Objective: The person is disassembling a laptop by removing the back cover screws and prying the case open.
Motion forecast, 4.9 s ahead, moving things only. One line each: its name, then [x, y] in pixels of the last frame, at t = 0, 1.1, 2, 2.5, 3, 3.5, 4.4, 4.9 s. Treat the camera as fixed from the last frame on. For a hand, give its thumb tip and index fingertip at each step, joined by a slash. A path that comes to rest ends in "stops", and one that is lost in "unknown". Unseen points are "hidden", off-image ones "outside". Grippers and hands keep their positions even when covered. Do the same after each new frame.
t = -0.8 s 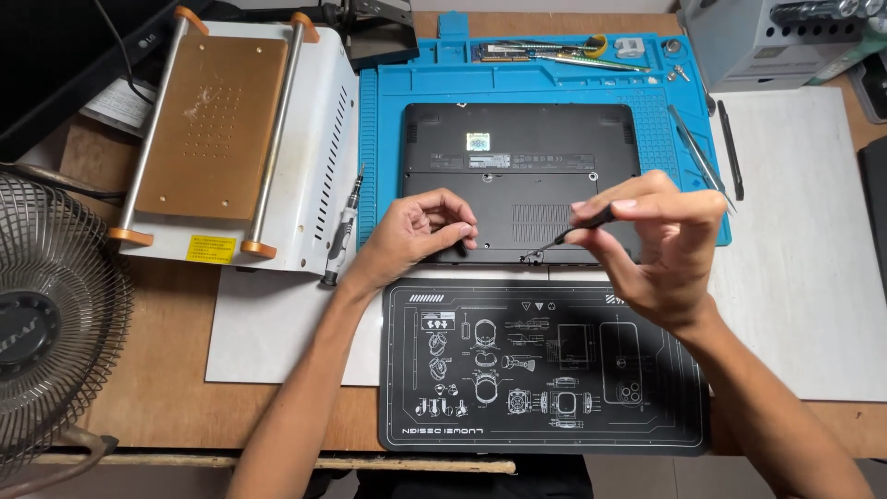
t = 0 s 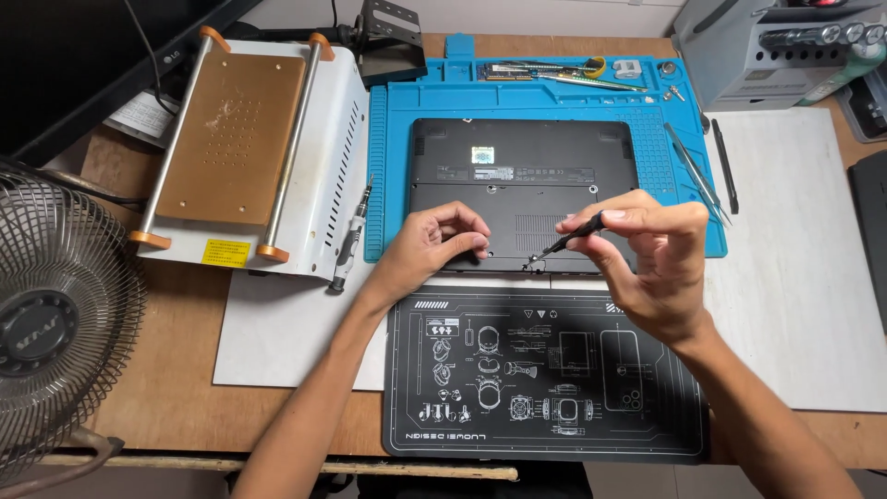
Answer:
black precision screwdriver with blue cap: [577, 233] [639, 242] [754, 239] [754, 245] [753, 245] [745, 241] [730, 222] [734, 221]
left hand: [485, 238]/[487, 238] [514, 254]/[517, 256] [524, 260]/[529, 221] [532, 249]/[539, 238] [602, 241]/[605, 240] [617, 238]/[617, 238] [613, 226]/[611, 228] [612, 216]/[610, 219]
right hand: [581, 244]/[622, 219] [651, 241]/[748, 250] [756, 239]/[834, 232] [763, 238]/[859, 237] [787, 237]/[848, 239] [742, 246]/[836, 237] [742, 212]/[831, 223] [747, 212]/[840, 234]

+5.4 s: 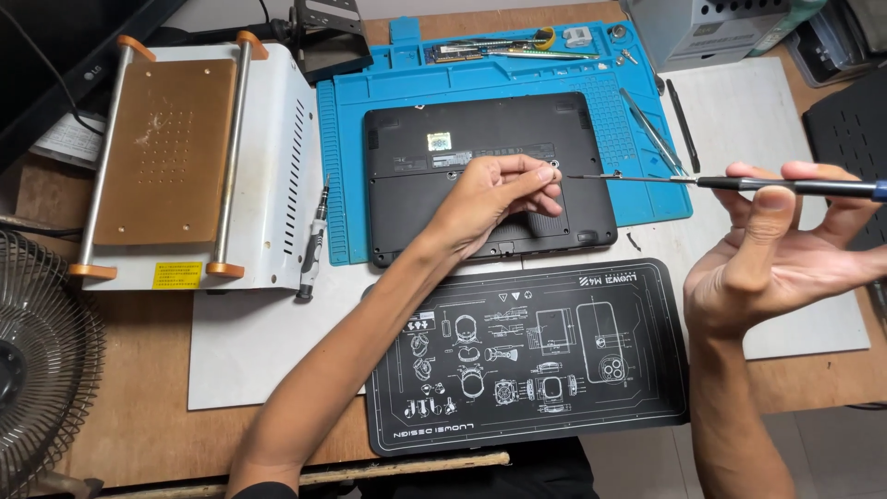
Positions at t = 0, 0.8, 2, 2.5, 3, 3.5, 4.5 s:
black precision screwdriver with blue cap: [729, 183] [689, 217] [700, 206] [644, 202] [645, 197] [642, 200] [695, 164]
left hand: [551, 173]/[559, 180] [548, 177]/[557, 181] [570, 231]/[561, 234] [564, 220]/[557, 225] [546, 201]/[552, 202] [542, 205]/[553, 200] [554, 193]/[555, 184]
right hand: [781, 183]/outside [692, 213]/[812, 248] [717, 191]/[802, 194] [641, 202]/[717, 183] [658, 181]/[729, 169] [648, 190]/[730, 178] [722, 153]/[822, 146]

